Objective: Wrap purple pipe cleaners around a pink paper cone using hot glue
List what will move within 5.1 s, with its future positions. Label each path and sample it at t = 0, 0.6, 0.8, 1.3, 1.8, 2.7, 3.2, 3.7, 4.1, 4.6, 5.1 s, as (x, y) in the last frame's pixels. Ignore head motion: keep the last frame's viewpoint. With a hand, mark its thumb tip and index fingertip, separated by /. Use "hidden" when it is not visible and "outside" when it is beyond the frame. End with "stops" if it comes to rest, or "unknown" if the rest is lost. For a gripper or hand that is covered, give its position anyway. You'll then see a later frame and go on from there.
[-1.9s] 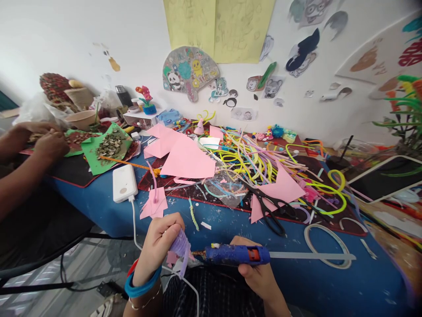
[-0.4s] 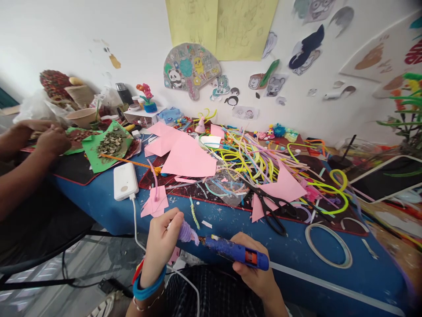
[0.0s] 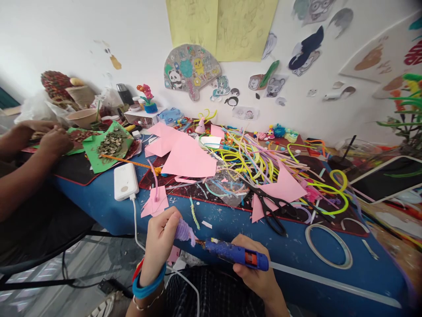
pink paper cone wrapped in purple pipe cleaner: (185, 232) (180, 240) (180, 242) (180, 243) (176, 244) (178, 237) (175, 239) (172, 240) (174, 241) (174, 240) (173, 229)
blue hot glue gun: (236, 254) (243, 255) (238, 255) (236, 255) (236, 255) (243, 250) (242, 251) (245, 252) (242, 253) (241, 252) (246, 246)
left hand: (177, 212)/(177, 230) (168, 227)/(185, 234) (168, 230)/(186, 235) (167, 231)/(186, 239) (162, 232)/(183, 238) (165, 242)/(179, 228) unknown
right hand: (234, 268)/(233, 264) (248, 268)/(233, 261) (245, 271)/(229, 264) (240, 272)/(231, 269) (240, 267)/(232, 267) (246, 261)/(240, 265) (244, 261)/(239, 264) (247, 264)/(238, 263) (244, 267)/(230, 259) (242, 263)/(238, 265) (247, 255)/(238, 260)

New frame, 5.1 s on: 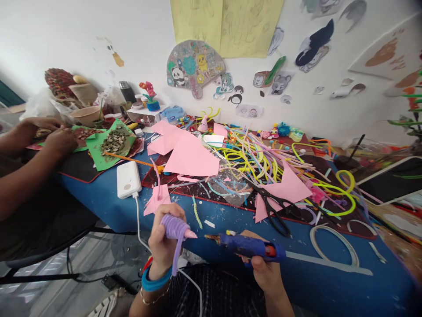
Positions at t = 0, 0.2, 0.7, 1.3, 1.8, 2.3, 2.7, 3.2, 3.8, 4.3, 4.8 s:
pink paper cone wrapped in purple pipe cleaner: (177, 228) (197, 223) (203, 227) (201, 228) (158, 212) (175, 203) (197, 210) (204, 219) (209, 225) (212, 224) (213, 227)
blue hot glue gun: (251, 247) (260, 245) (259, 241) (257, 241) (277, 222) (249, 203) (224, 188) (217, 192) stops
left hand: (167, 222)/(179, 220) (192, 209)/(200, 218) (203, 213)/(209, 235) (203, 213)/(206, 236) (160, 200)/(169, 206) (166, 196)/(178, 194) (197, 210)/(196, 207) (212, 223)/(196, 217) (209, 228)/(205, 214) (211, 224)/(209, 213) (212, 228)/(207, 215)
right hand: (252, 256)/(241, 260) (263, 255)/(245, 257) (255, 248)/(243, 248) (252, 246)/(243, 249) (296, 231)/(256, 229) (243, 205)/(240, 199) (219, 210)/(222, 192) (238, 214)/(230, 208) (228, 225)/(224, 227) (230, 216)/(228, 217) (229, 226)/(224, 227)

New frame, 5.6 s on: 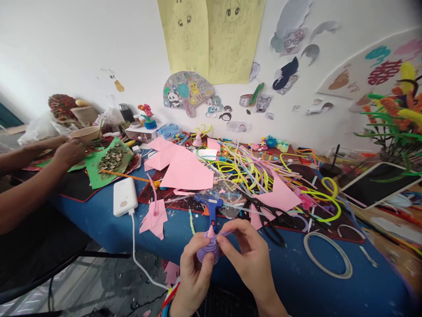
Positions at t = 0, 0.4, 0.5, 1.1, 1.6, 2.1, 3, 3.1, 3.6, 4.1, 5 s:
pink paper cone wrapped in purple pipe cleaner: (208, 247) (209, 252) (208, 253) (206, 250) (206, 257) (205, 257) (207, 251) (207, 251) (206, 251) (209, 254) (212, 245)
left hand: (207, 253)/(207, 241) (201, 256)/(199, 246) (198, 254)/(198, 247) (201, 251)/(200, 246) (201, 246)/(206, 250) (202, 242)/(209, 250) (202, 237)/(208, 242) (202, 239)/(207, 244) (202, 235)/(206, 240) (206, 239)/(209, 245) (208, 236)/(216, 238)
right hand: (220, 235)/(222, 234) (215, 240)/(220, 234) (214, 240)/(219, 236) (216, 250)/(218, 258) (215, 248)/(216, 253) (216, 245)/(218, 246) (214, 246)/(215, 246) (214, 245)/(214, 246) (211, 248)/(210, 248) (214, 245)/(216, 257) (217, 245)/(214, 244)

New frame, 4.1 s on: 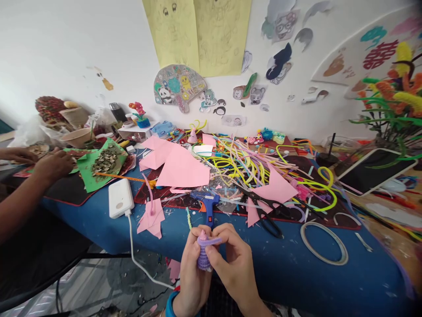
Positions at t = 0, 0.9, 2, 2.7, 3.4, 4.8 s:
pink paper cone wrapped in purple pipe cleaner: (204, 251) (207, 242) (204, 259) (212, 248) (212, 250) (216, 260)
left hand: (200, 236)/(205, 242) (202, 234)/(212, 234) (196, 260)/(206, 255) (199, 246)/(206, 240) (208, 255)/(213, 242) (207, 251)/(219, 254)
right hand: (209, 242)/(211, 254) (212, 242)/(209, 241) (217, 248)/(214, 258) (225, 243)/(219, 248) (230, 247)/(225, 254) (225, 256)/(228, 259)

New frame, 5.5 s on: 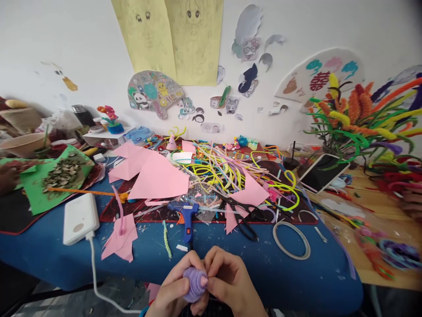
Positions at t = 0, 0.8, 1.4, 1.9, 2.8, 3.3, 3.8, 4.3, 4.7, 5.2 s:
pink paper cone wrapped in purple pipe cleaner: (194, 284) (198, 245) (194, 248) (185, 260) (194, 244) (196, 252) (193, 252) (192, 260) (193, 267) (193, 279)
short purple pipe cleaner: (273, 214) (271, 212) (215, 255) (207, 253) (208, 266) (202, 250) (195, 254) (191, 259) (190, 264) (203, 277)
left hand: (186, 282)/(199, 279) (196, 246)/(205, 232) (207, 245)/(194, 242) (201, 249)/(182, 250) (196, 247)/(200, 232) (205, 247)/(200, 244) (195, 253)/(197, 247) (187, 248)/(192, 255) (190, 259)/(194, 263) (191, 284)/(197, 281)
right hand: (205, 285)/(213, 289) (272, 206)/(272, 214) (225, 262)/(222, 265) (223, 262)/(213, 264) (222, 257)/(211, 259) (219, 253)/(208, 255) (218, 260)/(199, 257) (218, 263)/(196, 261) (214, 262)/(200, 266) (206, 281)/(205, 278)

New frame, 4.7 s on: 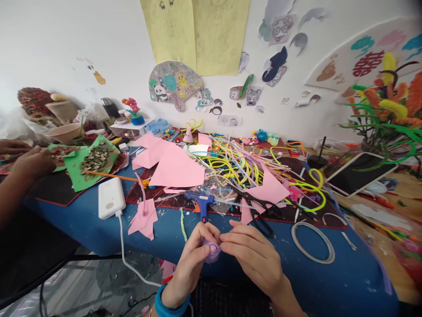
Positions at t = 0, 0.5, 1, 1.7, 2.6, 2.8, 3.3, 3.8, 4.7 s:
pink paper cone wrapped in purple pipe cleaner: (212, 251) (212, 262) (213, 268) (213, 256) (210, 263) (211, 265) (210, 266) (214, 264) (218, 253)
short purple pipe cleaner: (214, 246) (226, 259) (220, 270) (224, 252) (218, 263) (219, 265) (218, 264) (221, 261) (226, 254)
left hand: (209, 244)/(212, 247) (211, 266)/(216, 263) (216, 271)/(215, 268) (221, 264)/(217, 249) (202, 262)/(214, 255) (201, 263)/(214, 257) (204, 264)/(213, 256) (211, 251)/(216, 257) (220, 261)/(220, 245)
right hand: (233, 249)/(218, 251) (225, 264)/(223, 262) (226, 271)/(221, 270) (227, 252)/(226, 260) (226, 264)/(221, 266) (227, 267)/(223, 266) (227, 262)/(217, 262) (225, 261)/(224, 262) (228, 255)/(227, 256)

